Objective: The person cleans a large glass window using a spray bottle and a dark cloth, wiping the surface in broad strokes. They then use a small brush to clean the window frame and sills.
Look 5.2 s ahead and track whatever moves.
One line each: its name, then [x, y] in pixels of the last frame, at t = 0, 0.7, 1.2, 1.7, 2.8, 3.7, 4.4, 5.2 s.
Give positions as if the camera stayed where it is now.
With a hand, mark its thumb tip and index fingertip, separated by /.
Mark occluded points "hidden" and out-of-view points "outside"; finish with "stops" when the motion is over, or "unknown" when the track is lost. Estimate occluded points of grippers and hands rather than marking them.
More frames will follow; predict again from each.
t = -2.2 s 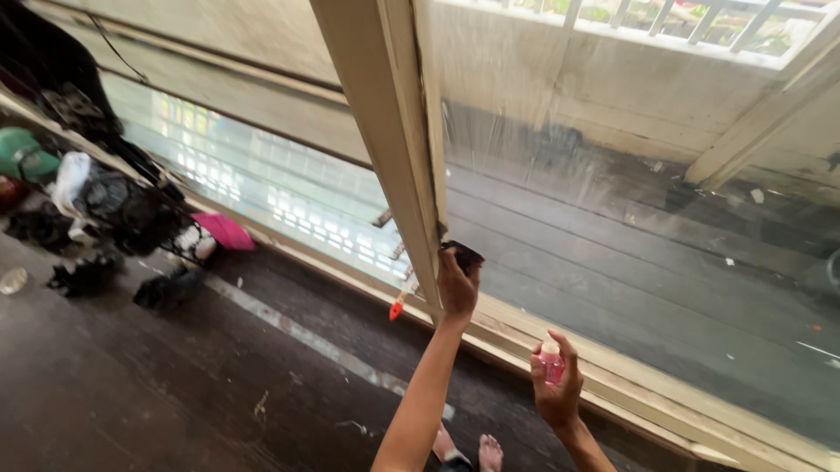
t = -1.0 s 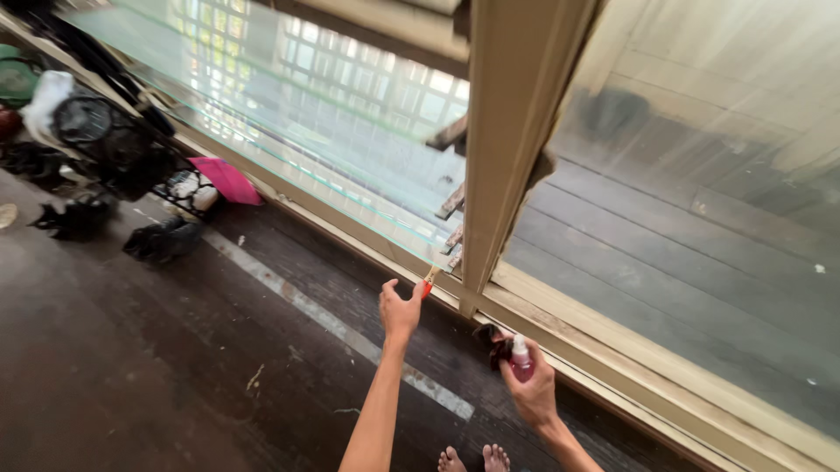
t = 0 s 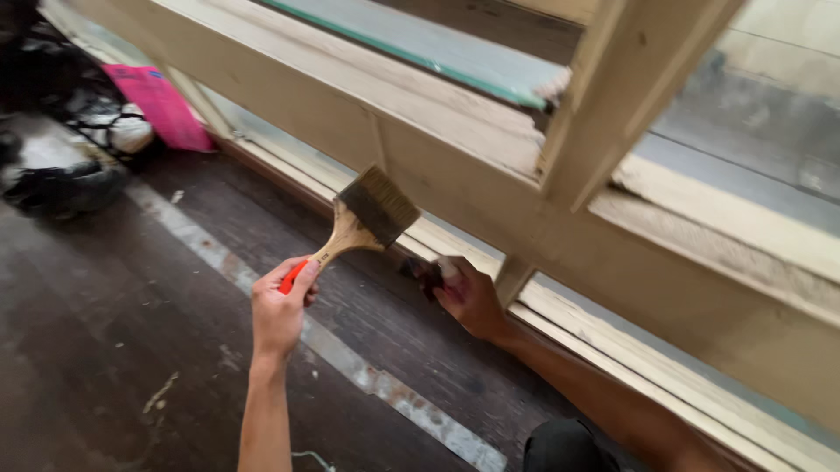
dark cloth: [421, 274] [435, 254] [470, 270] [477, 311] [507, 315] stops
small pink spray bottle: [451, 277] [462, 259] [498, 268] [501, 320] [526, 330] stops
paintbrush with red-tipped wooden handle: [349, 231] [351, 269] [381, 282] [419, 295] [433, 311] [441, 315] [441, 313] [462, 329]
left hand: [312, 259]/[320, 257] [331, 269]/[322, 265] [365, 286]/[360, 289] [416, 307]/[407, 298] [436, 308]/[430, 295] [443, 316]/[438, 304] [442, 315]/[439, 302] [460, 330]/[458, 318]
right hand: [433, 288]/[434, 262] [447, 263]/[449, 245] [483, 283]/[482, 260] [486, 326]/[491, 309] [509, 331]/[518, 316] stops

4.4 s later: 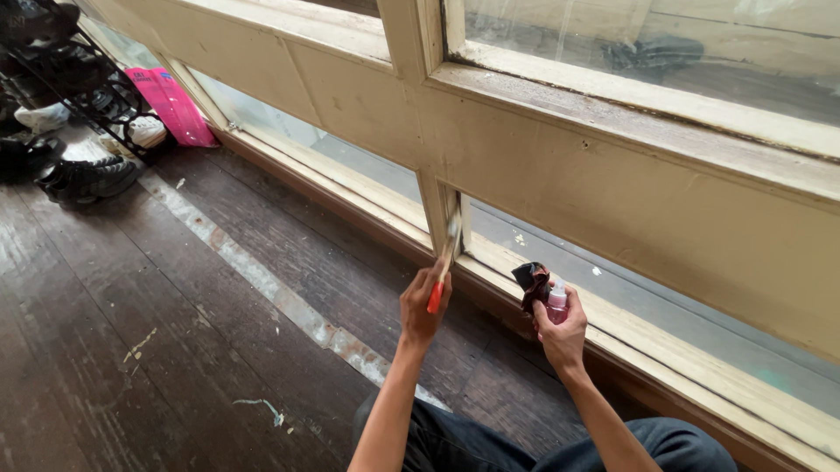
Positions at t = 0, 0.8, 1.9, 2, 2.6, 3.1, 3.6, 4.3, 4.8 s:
paintbrush with red-tipped wooden handle: [446, 262] [471, 293] [460, 282] [460, 276] [464, 284] [462, 286] [463, 287] [471, 290] [451, 254]
left hand: [447, 275]/[444, 257] [468, 302]/[466, 287] [461, 293]/[459, 278] [460, 294]/[456, 279] [466, 299]/[463, 284] [467, 299]/[461, 283] [468, 299]/[463, 284] [469, 296]/[469, 281] [455, 272]/[449, 250]

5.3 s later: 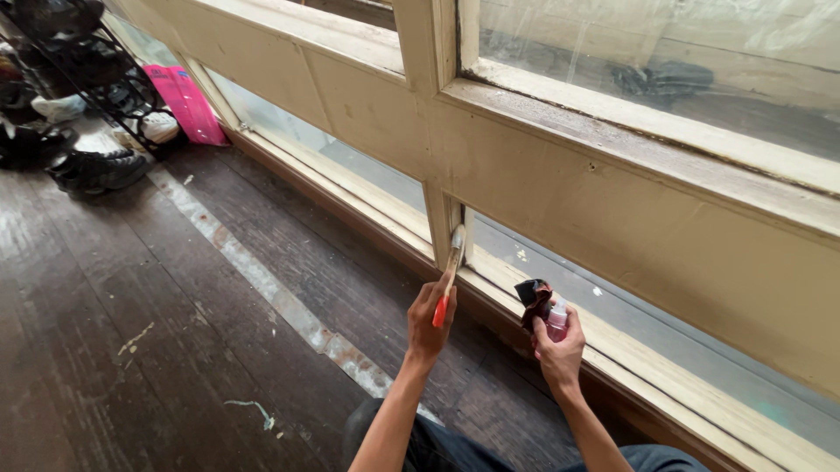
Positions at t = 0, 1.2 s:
paintbrush with red-tipped wooden handle: [450, 273] [462, 297]
left hand: [454, 291]/[449, 271] [467, 313]/[463, 296]

